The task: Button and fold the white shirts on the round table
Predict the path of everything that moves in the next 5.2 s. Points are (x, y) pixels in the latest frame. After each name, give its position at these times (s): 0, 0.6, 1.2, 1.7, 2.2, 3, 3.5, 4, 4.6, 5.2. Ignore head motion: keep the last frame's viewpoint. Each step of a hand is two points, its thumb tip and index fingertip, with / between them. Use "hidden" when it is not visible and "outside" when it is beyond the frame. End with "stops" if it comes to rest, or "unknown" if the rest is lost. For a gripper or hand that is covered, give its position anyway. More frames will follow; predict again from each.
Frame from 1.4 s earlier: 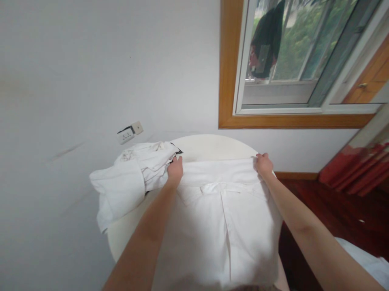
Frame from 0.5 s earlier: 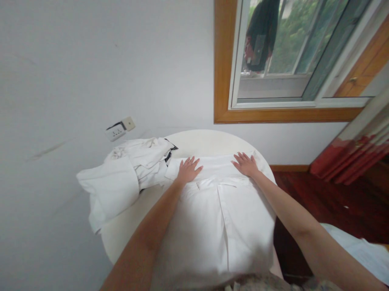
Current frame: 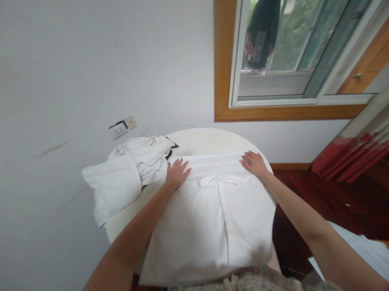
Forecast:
white garment with a back pleat: (215, 210) (215, 202) (214, 191) stops
left hand: (189, 169)/(188, 162) (204, 169)/(201, 160) (212, 173)/(213, 164) (201, 172)/(205, 165) (201, 168)/(204, 165) (205, 173)/(206, 164) (210, 156)/(209, 148) (208, 156)/(203, 150) (202, 155)/(196, 150) (187, 154)/(187, 150)
right hand: (242, 161)/(242, 157) (226, 175)/(227, 163) (222, 168)/(223, 157) (226, 171)/(223, 165) (228, 169)/(223, 166) (225, 176)/(224, 172) (223, 178)/(220, 171) (212, 155)/(209, 151) (231, 149)/(235, 145) (238, 149)/(242, 146)

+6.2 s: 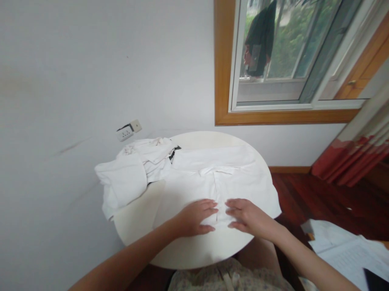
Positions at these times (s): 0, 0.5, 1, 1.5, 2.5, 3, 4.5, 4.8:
white garment with a back pleat: (216, 184) (216, 184) (219, 173) (215, 158) (213, 160) (212, 161) (233, 148) (231, 143)
left hand: (213, 231)/(219, 212) (211, 219)/(217, 214) (172, 188)/(174, 186) (184, 147)/(185, 147) (211, 165)/(207, 159) (207, 164)/(203, 158) (200, 178)/(204, 171) (193, 172)/(198, 169)
right hand: (231, 228)/(225, 215) (238, 221)/(226, 214) (280, 195)/(273, 194) (245, 149)/(245, 150) (249, 150)/(249, 149) (211, 166)/(213, 158) (237, 159)/(238, 154) (233, 152)/(235, 148)

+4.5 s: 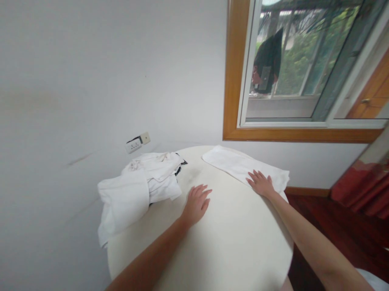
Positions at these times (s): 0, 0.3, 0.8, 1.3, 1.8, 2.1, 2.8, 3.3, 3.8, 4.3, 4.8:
white garment with a back pleat: (245, 167) (242, 162) stops
white collared button shirt: (129, 196) (129, 196) (129, 196) (131, 189) (168, 190) (207, 219) (209, 214) (209, 220) (213, 220) (213, 223) (214, 225)
left hand: (207, 201)/(212, 193) (201, 193)/(206, 190) (198, 194)/(205, 190) (154, 175)/(143, 171) (198, 185)/(199, 185) (228, 207)/(231, 198) (193, 194)/(196, 188) (192, 193)/(195, 182) (208, 200)/(210, 191) (206, 197)/(205, 195) (189, 187)/(190, 182)
right hand: (248, 179)/(249, 173) (243, 171)/(245, 166) (243, 167)/(241, 165) (225, 194)/(221, 194) (227, 192)/(226, 196) (237, 185)/(235, 183) (252, 181)/(249, 180) (262, 182)/(254, 179) (238, 187)/(239, 185) (232, 187)/(235, 189) (241, 192)/(238, 190)

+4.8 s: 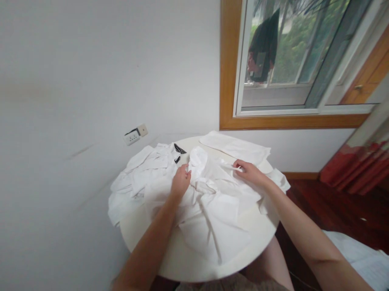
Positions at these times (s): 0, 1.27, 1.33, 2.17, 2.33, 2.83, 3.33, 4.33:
white collared button shirt: (213, 202) (219, 204) (220, 205) (213, 213) (214, 213) (216, 213) (223, 215) (225, 220)
left hand: (188, 172)/(189, 168) (197, 172)/(196, 167) (197, 172)/(195, 168) (198, 163)/(202, 157) (201, 171)/(201, 170) (196, 177)/(195, 179) (199, 171)/(201, 166) (204, 174)/(202, 174)
right hand: (236, 173)/(234, 172) (258, 134)/(257, 137) (254, 134)/(253, 137) (217, 182)/(212, 179) (221, 179)/(217, 177) (229, 166)/(232, 167) (235, 161)/(238, 169) (247, 169)/(250, 171)

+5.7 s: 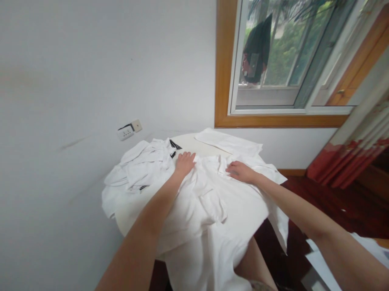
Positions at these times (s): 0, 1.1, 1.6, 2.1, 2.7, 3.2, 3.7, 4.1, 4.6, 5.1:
white collared button shirt: (210, 210) (215, 211) (213, 209) (210, 210) (210, 204) (211, 207) (210, 205) stops
left hand: (195, 161)/(195, 155) (204, 164)/(203, 157) (202, 175)/(200, 165) (198, 167)/(195, 164) (188, 167)/(193, 162) (188, 166)/(192, 159) (195, 167)/(198, 161) (193, 164)/(190, 158) (194, 155)/(191, 160) (194, 157)/(192, 160)
right hand: (229, 175)/(226, 172) (217, 174)/(219, 168) (217, 169)/(217, 162) (221, 170)/(219, 166) (210, 161)/(208, 160) (198, 165)/(201, 165) (207, 157)/(207, 159) stops

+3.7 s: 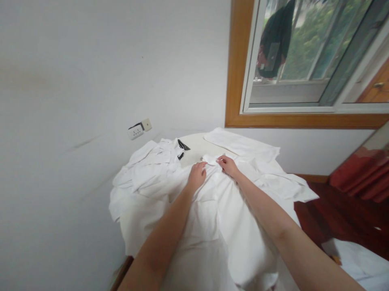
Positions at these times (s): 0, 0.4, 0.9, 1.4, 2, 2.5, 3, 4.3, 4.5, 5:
left hand: (204, 171)/(208, 164) (201, 167)/(199, 160) (203, 157)/(200, 162) (203, 159)/(201, 162) (214, 171)/(213, 163) (215, 170)/(213, 163) (216, 172)/(217, 165) (217, 172)/(217, 162) (216, 172)/(219, 166) (215, 167)/(218, 161)
right hand: (218, 161)/(217, 162) (218, 164)/(216, 163) (217, 167)/(216, 166) (218, 164)/(217, 164) (221, 160)/(219, 161) (231, 169)/(224, 166) (229, 169)/(223, 169) (222, 163)/(220, 163) (222, 164)/(220, 163) (231, 181)/(229, 184)

